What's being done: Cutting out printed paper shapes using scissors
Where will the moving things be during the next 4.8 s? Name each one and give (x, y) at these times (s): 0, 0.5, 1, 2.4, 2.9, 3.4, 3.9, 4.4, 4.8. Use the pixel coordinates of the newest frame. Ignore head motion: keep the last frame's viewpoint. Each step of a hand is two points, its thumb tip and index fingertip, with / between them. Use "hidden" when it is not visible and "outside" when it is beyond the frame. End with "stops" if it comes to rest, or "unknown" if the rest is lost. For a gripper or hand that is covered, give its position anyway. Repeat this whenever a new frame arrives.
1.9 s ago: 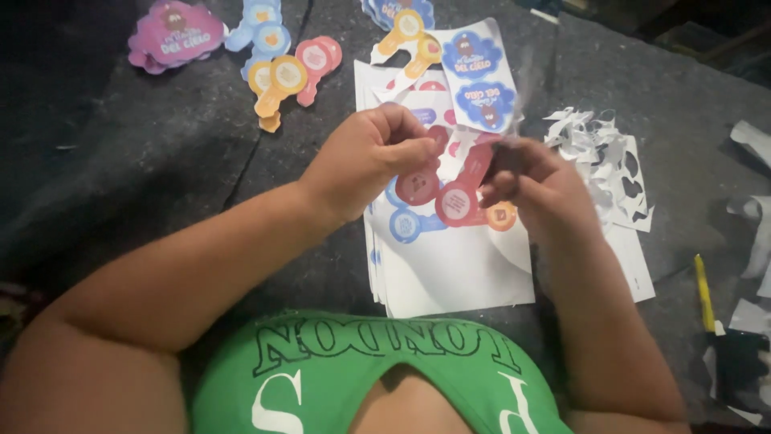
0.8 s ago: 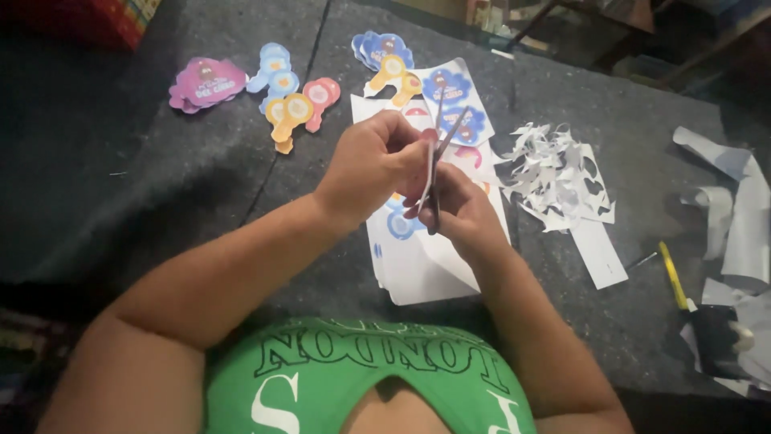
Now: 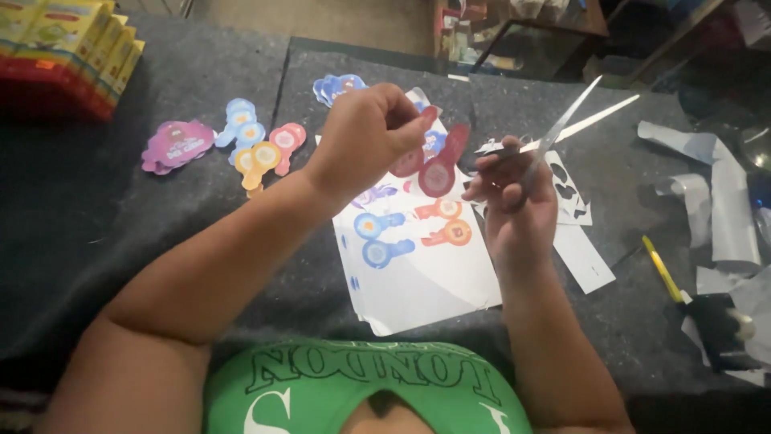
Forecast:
metal scissors with dark handles: (543, 145) (438, 173) (445, 171) (446, 175) (447, 176) (447, 176) (449, 171) stops
pink double-key paper cutout: (428, 157) (442, 182) (448, 189) (449, 188) stops
left hand: (430, 126)/(423, 127) (440, 150)/(437, 150) (436, 159)/(437, 157) (434, 161)/(437, 157) (437, 161)/(438, 157) (436, 161)/(440, 156) (439, 161)/(440, 157) stops
right hand: (513, 190)/(508, 145) (423, 214)/(419, 184) (428, 226)/(420, 189) (425, 228)/(430, 185) (427, 230)/(432, 187) (426, 234)/(430, 187) (428, 226)/(428, 188) stops

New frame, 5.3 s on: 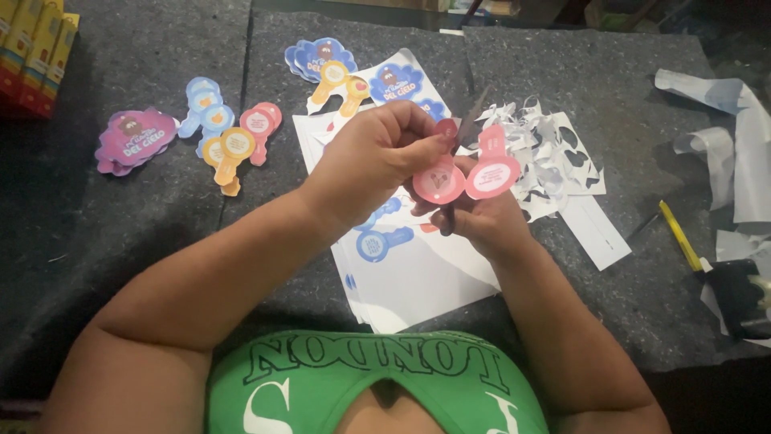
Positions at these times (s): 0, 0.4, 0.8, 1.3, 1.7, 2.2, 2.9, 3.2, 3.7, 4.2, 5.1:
metal scissors with dark handles: (455, 147) (458, 143) (459, 140) (457, 136) (451, 152) (438, 172) (434, 175) (429, 177) (428, 177) (441, 162) (480, 144)
pink double-key paper cutout: (466, 170) (473, 172) (481, 170) (483, 167) (468, 179) (448, 198) (436, 202) (426, 209) (419, 210) (417, 207) (409, 210)
left hand: (450, 143)/(445, 147) (452, 142)/(447, 148) (455, 144)/(448, 154) (456, 147)/(450, 153) (446, 152)/(442, 158) (431, 167)/(432, 169) (426, 170)/(427, 169) (415, 173)/(418, 174) (401, 175)/(412, 176) (402, 172)/(419, 169) (425, 189)/(429, 166)
right hand: (432, 220)/(428, 175) (431, 218)/(431, 181) (422, 213)/(431, 189) (423, 213)/(430, 194) (425, 220)/(426, 175) (444, 233)/(448, 201) (444, 230)/(439, 199) (434, 234)/(426, 200) (435, 235)/(425, 195) (437, 223)/(433, 180) (435, 187)/(452, 140)

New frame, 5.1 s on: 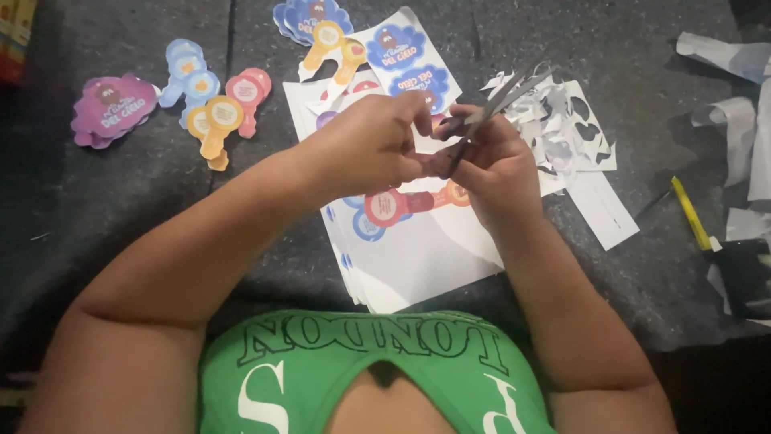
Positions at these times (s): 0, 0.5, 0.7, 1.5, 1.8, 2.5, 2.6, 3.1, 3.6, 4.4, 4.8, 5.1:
metal scissors with dark handles: (485, 115) (533, 89) (546, 86) (493, 110) (542, 83) (447, 111) (447, 111) (446, 114) (446, 125) (446, 134) (447, 135) (451, 129)
pink double-key paper cutout: (407, 187) (421, 138) (428, 135) (420, 166) (444, 129) (436, 120) (438, 122) (434, 119) (433, 115) (438, 120) (437, 120) (442, 130)
left hand: (425, 164)/(429, 138) (426, 117)/(417, 111) (425, 108)/(421, 111) (432, 164)/(430, 120) (436, 129)/(432, 129) (439, 117)/(430, 104) (433, 123)/(430, 111) (432, 125)/(437, 101) (448, 118)/(444, 107) (445, 107)/(450, 107) (445, 113)/(445, 109) (449, 125)/(446, 117)
right hand: (435, 161)/(455, 110) (471, 132)/(492, 99) (474, 131)/(503, 95) (448, 153)/(464, 105) (476, 129)/(500, 90) (425, 191)/(425, 148) (424, 200)/(422, 156) (413, 200)/(423, 155) (411, 186)/(431, 133) (422, 166)/(442, 120) (419, 169)/(434, 128) (410, 199)/(427, 188)

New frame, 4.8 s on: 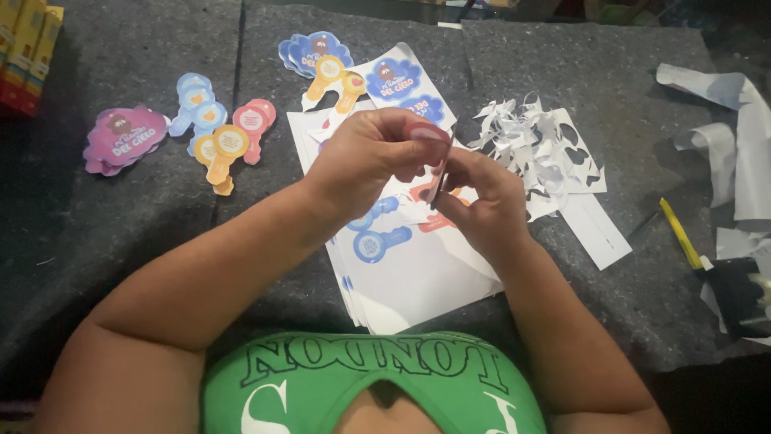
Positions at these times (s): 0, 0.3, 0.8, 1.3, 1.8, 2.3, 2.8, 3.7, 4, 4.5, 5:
metal scissors with dark handles: (445, 163) (448, 157) (444, 155) (445, 153) (444, 147) (436, 144) (430, 149) (510, 122) (513, 129) (531, 120) (425, 180)
pink double-key paper cutout: (435, 149) (440, 159) (434, 160) (431, 154) (430, 152) (422, 154) (412, 157) (426, 154) (438, 164) (445, 162) (401, 138)
left hand: (442, 144)/(443, 139) (446, 154)/(443, 147) (434, 157)/(432, 148) (428, 152)/(428, 143) (425, 150)/(426, 139) (416, 143)/(420, 133) (407, 145)/(402, 154) (423, 127)/(392, 167) (433, 140)/(414, 177) (421, 193)/(416, 198) (368, 156)/(375, 164)
right hand: (419, 194)/(432, 156) (411, 223)/(426, 212) (417, 220)/(430, 193) (417, 222)/(426, 192) (420, 221)/(423, 184) (417, 227)/(419, 195) (421, 219)/(421, 197) (475, 182)/(474, 123) (457, 171)/(483, 123) (469, 158)/(499, 122) (406, 248)/(409, 197)

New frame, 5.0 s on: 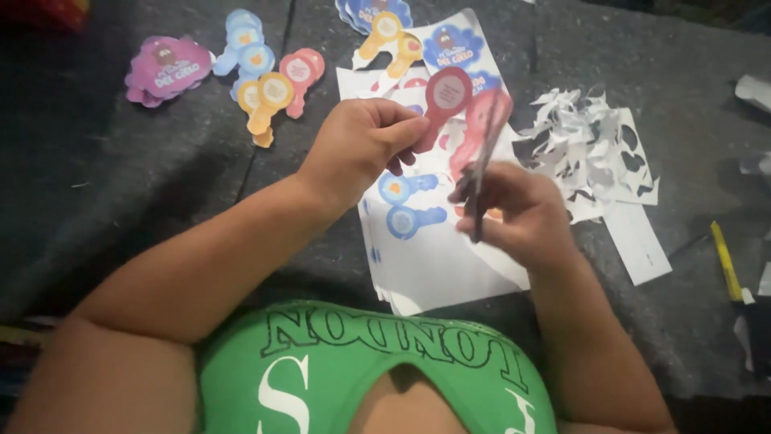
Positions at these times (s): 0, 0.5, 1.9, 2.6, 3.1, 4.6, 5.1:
metal scissors with dark handles: (482, 163) (441, 164) (445, 171) (446, 169) (449, 168) stops
pink double-key paper cutout: (465, 113) (436, 90) (473, 130) (474, 129) (477, 127) (456, 106) (454, 110)
left hand: (427, 127)/(431, 137) (412, 105)/(414, 116) (432, 140)/(435, 148) (434, 138)/(439, 145) (437, 143)/(443, 149) (448, 149)/(449, 153) (453, 157)/(451, 156)
right hand: (449, 231)/(460, 178) (445, 241)/(434, 204) (440, 228)/(427, 184) (439, 229)/(428, 184) (443, 230)/(429, 181) (444, 224)/(437, 183) (439, 224)/(435, 184)

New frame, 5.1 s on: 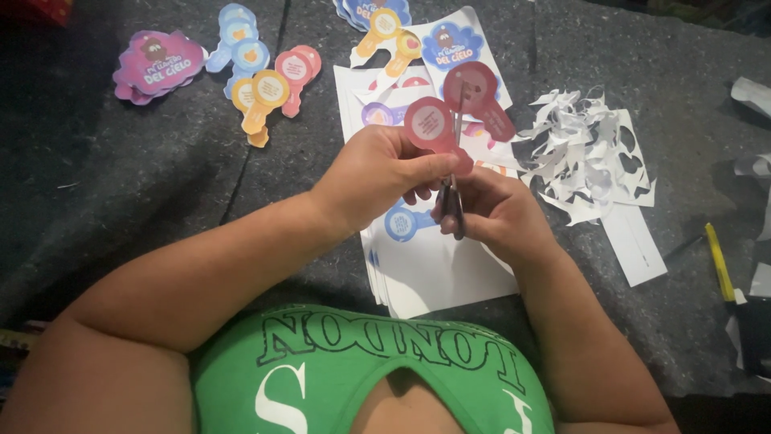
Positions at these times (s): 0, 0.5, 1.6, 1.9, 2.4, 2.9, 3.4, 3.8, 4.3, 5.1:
metal scissors with dark handles: (453, 171) (450, 166) (448, 190) (447, 187) (449, 184) (454, 177) (457, 168) (456, 168) (487, 145) (484, 172)
pink double-key paper cutout: (455, 113) (434, 86) (446, 119) (460, 118) (472, 118) (464, 99) (453, 96) (441, 86) (441, 83) (464, 124)
left hand: (454, 161)/(452, 160) (434, 141)/(434, 129) (436, 180)/(445, 147) (444, 169)/(446, 158) (441, 157)/(440, 157) (446, 148)/(441, 148) (455, 149)/(452, 143) (454, 144)/(452, 128) (437, 138)/(440, 127) (434, 155)/(437, 162)
right hand: (439, 229)/(434, 188) (449, 230)/(433, 189) (455, 249)/(436, 206) (455, 247)/(434, 198) (452, 245)/(437, 200) (452, 239)/(442, 191) (450, 231)/(443, 184) (450, 228)/(439, 184) (471, 201)/(470, 161) (499, 208)/(501, 179)

